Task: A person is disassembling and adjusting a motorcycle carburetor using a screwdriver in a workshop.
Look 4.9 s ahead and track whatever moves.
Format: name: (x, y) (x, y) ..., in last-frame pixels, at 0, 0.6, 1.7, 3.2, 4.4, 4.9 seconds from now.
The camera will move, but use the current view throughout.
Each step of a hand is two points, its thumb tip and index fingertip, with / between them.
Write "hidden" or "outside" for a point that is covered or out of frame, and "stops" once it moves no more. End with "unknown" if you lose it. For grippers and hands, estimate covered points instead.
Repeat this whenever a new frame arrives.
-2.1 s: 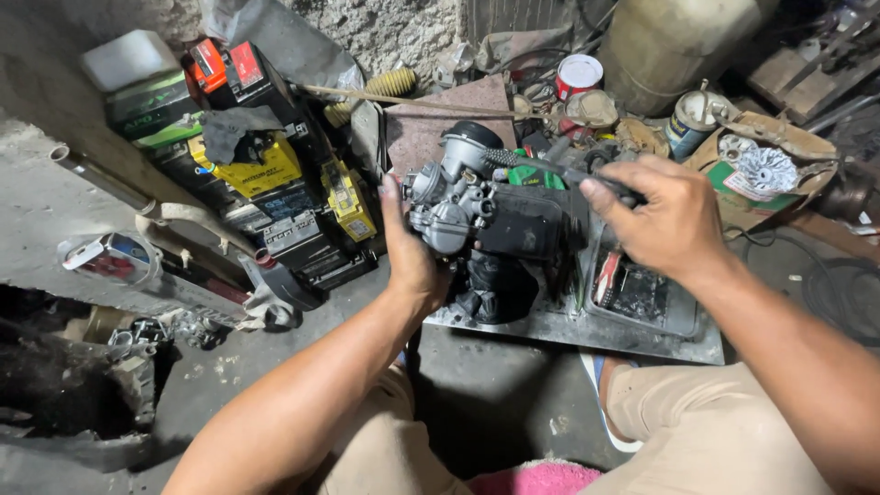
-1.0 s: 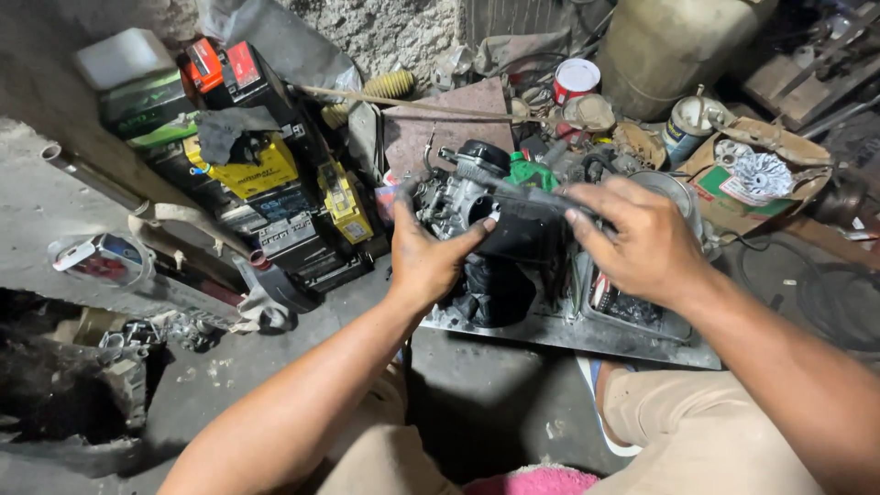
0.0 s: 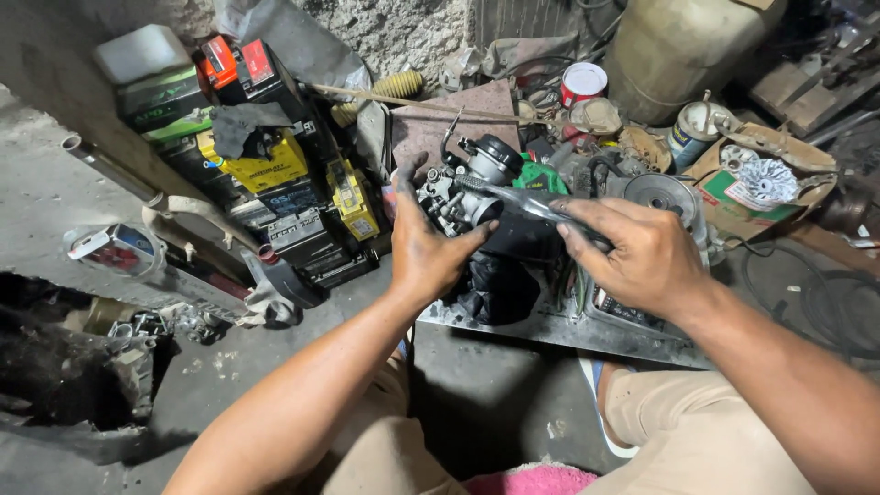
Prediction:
silver carburetor with black cap: (465, 190) (468, 193) (484, 194) (482, 204) stops
toothbrush with green and black handle: (532, 206) (535, 188) (544, 206) (539, 192) (545, 198) (542, 203)
left hand: (500, 224)/(416, 153) (499, 230)/(420, 151) (509, 232)/(443, 166) (506, 248)/(446, 180) (512, 239)/(444, 185) (507, 237)/(435, 180)
right hand: (564, 224)/(559, 210) (570, 213)/(569, 193) (574, 220)/(567, 204) (577, 212)/(575, 198) (578, 225)/(572, 207) (573, 230)/(569, 211)

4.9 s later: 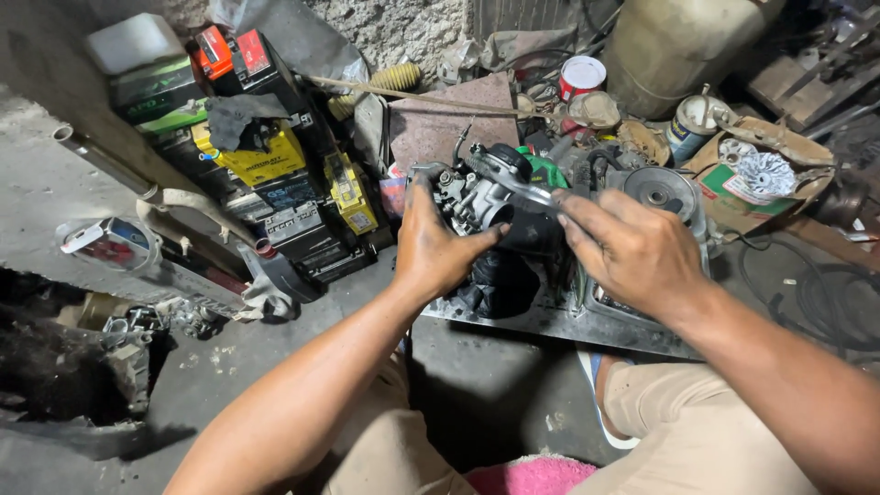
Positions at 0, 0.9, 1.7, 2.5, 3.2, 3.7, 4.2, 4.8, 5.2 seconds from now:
silver carburetor with black cap: (480, 195) (477, 194) (477, 193) (469, 190) (472, 191) (468, 189) (459, 179) (465, 186) (476, 188)
toothbrush with green and black handle: (539, 195) (544, 203) (542, 194) (540, 210) (540, 194) (541, 192) (534, 179) (543, 172) (560, 177)
left hand: (504, 230)/(431, 173) (495, 231)/(431, 174) (493, 235)/(435, 169) (482, 233)/(428, 169) (488, 233)/(432, 169) (487, 227)/(428, 167) (492, 205)/(427, 168) (501, 214)/(446, 173) (487, 226)/(442, 182)
right hand: (570, 222)/(566, 203) (576, 220)/(578, 211) (572, 215)/(572, 204) (571, 229)/(573, 220) (570, 215)/(566, 203) (571, 212)/(571, 198) (573, 217)/(574, 194) (579, 203)/(581, 187) (598, 202)/(600, 179)

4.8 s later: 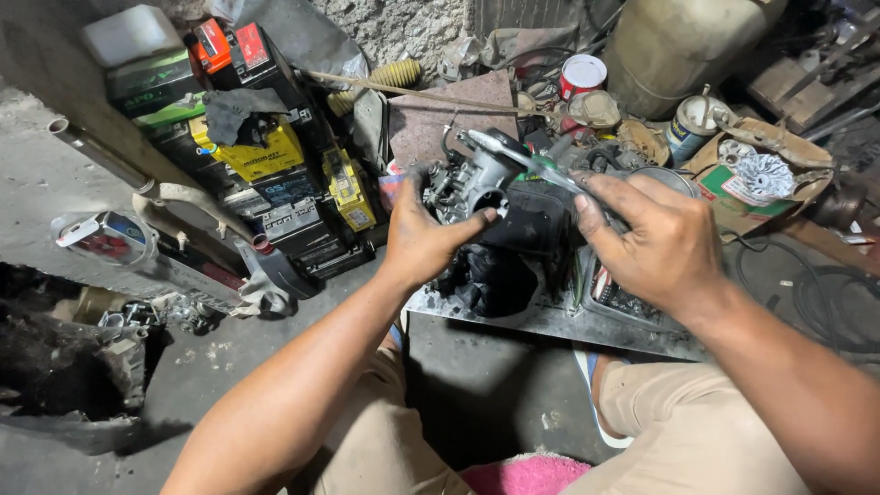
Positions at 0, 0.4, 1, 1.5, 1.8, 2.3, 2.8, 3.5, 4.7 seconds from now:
silver carburetor with black cap: (466, 183) (477, 186) (476, 188) (459, 182) (460, 181) (455, 178) (454, 180) (487, 179) (516, 192)
toothbrush with green and black handle: (545, 169) (561, 175) (555, 176) (576, 170) (563, 169) (571, 158) (568, 154) (534, 200) (541, 176)
left hand: (502, 212)/(447, 170) (488, 224)/(443, 179) (489, 224)/(438, 173) (470, 210)/(424, 167) (468, 209)/(431, 174) (443, 199)/(440, 174) (435, 195)/(439, 187) (501, 221)/(445, 151) (510, 244)/(471, 163)
right hand: (580, 201)/(582, 184) (599, 200)/(602, 177) (593, 204)/(596, 180) (613, 194)/(618, 168) (603, 199)/(609, 174) (607, 195)/(612, 169) (607, 197)/(609, 171) (573, 221)/(569, 192) (529, 241)/(587, 129)

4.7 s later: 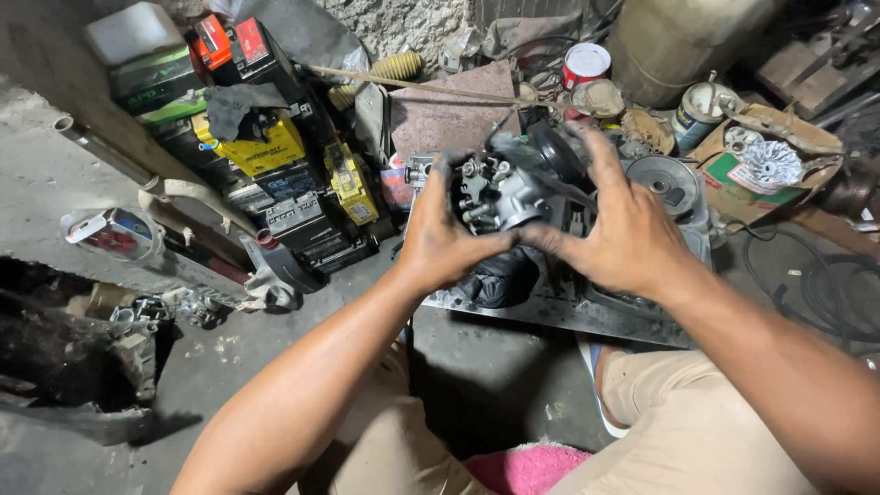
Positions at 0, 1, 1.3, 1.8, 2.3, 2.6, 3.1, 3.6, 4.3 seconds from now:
silver carburetor with black cap: (514, 184) (485, 175) (486, 182) (490, 191) (503, 202) (494, 185) (521, 193) (506, 184) (473, 175)
toothbrush with green and black handle: (539, 168) (525, 193) (538, 180) (535, 182) (536, 187) (571, 153) (554, 133) (562, 111) (561, 145)
left hand: (509, 237)/(469, 156) (502, 221)/(443, 151) (497, 228)/(447, 158) (493, 239)/(446, 150) (500, 256)/(467, 144) (501, 238)/(440, 135) (507, 252)/(496, 150) (448, 168)/(465, 179) (482, 216)/(443, 174)
right hand: (528, 234)/(586, 120) (558, 212)/(550, 192) (564, 203)/(560, 182) (569, 215)/(572, 196) (556, 212)/(565, 197) (568, 186)/(585, 168) (533, 203)/(544, 146) (522, 206)/(545, 133) (574, 159)/(565, 154)

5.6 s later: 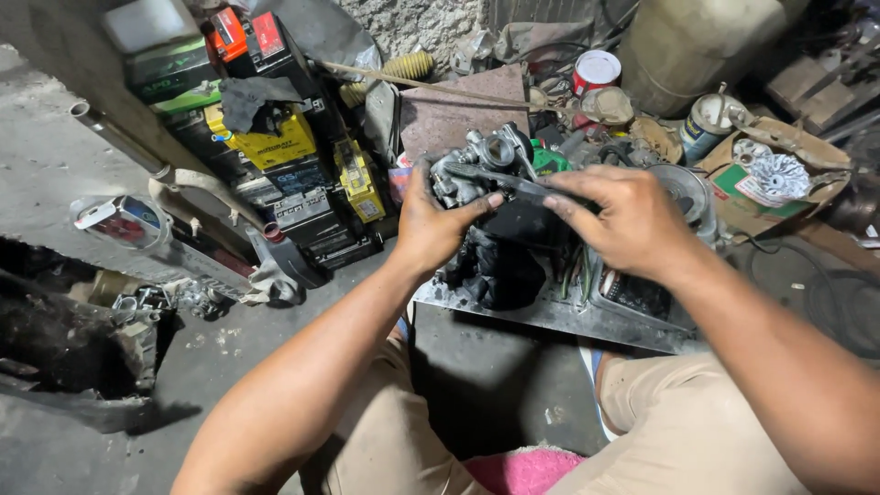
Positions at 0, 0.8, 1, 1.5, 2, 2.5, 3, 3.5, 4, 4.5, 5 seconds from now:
silver carburetor with black cap: (481, 172) (481, 189) (480, 188) (481, 188) (488, 192) (479, 188) (469, 191) (472, 190) (474, 187) (476, 185) (483, 179)
toothbrush with green and black handle: (527, 188) (546, 176) (559, 174) (561, 170) (546, 181) (553, 179) (547, 180) (525, 194) (535, 181) (550, 165) (557, 162)
left hand: (506, 195)/(456, 159) (496, 225)/(470, 152) (480, 224)/(455, 149) (482, 228)/(461, 145) (482, 234)/(467, 139) (470, 225)/(449, 137) (486, 210)/(437, 162) (491, 211)/(440, 163) (501, 209)/(440, 160) (491, 204)/(442, 157) (470, 210)/(448, 149)
right hand: (559, 198)/(548, 185) (586, 190)/(582, 169) (597, 189)/(595, 163) (599, 182)/(601, 158) (584, 189)/(587, 168) (592, 185)/(600, 165) (586, 185)/(590, 163) (563, 194)/(562, 182) (564, 182)/(570, 172) (582, 177)/(585, 166) (592, 173)/(598, 151)

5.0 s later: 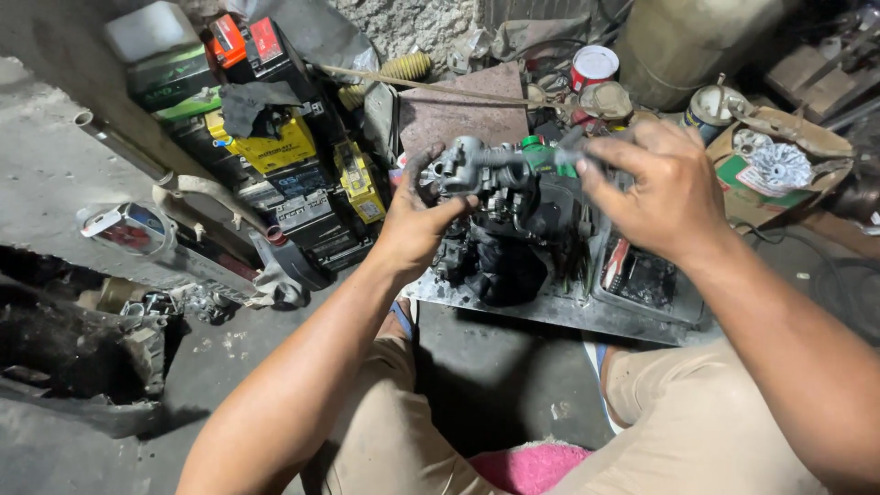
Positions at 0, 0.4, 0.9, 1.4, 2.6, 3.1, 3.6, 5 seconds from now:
silver carburetor with black cap: (478, 176) (475, 174) (470, 172) (463, 173) (473, 168) (499, 171) (502, 174) (456, 156)
toothbrush with green and black handle: (551, 157) (559, 163) (571, 153) (568, 151) (586, 125) (546, 144) (556, 166) (560, 156)
left hand: (466, 207)/(443, 146) (465, 202)/(436, 146) (462, 200)/(428, 142) (461, 200)/(426, 142) (449, 192)/(434, 149) (486, 210)/(470, 163) (519, 215)/(476, 142) (484, 195)/(430, 160)
right hand: (586, 167)/(592, 145) (589, 167)/(596, 149) (596, 158)/(606, 141) (594, 156)/(602, 133) (616, 149)/(625, 127) (516, 223)/(535, 188) (554, 218)/(568, 140) (576, 167)/(602, 152)

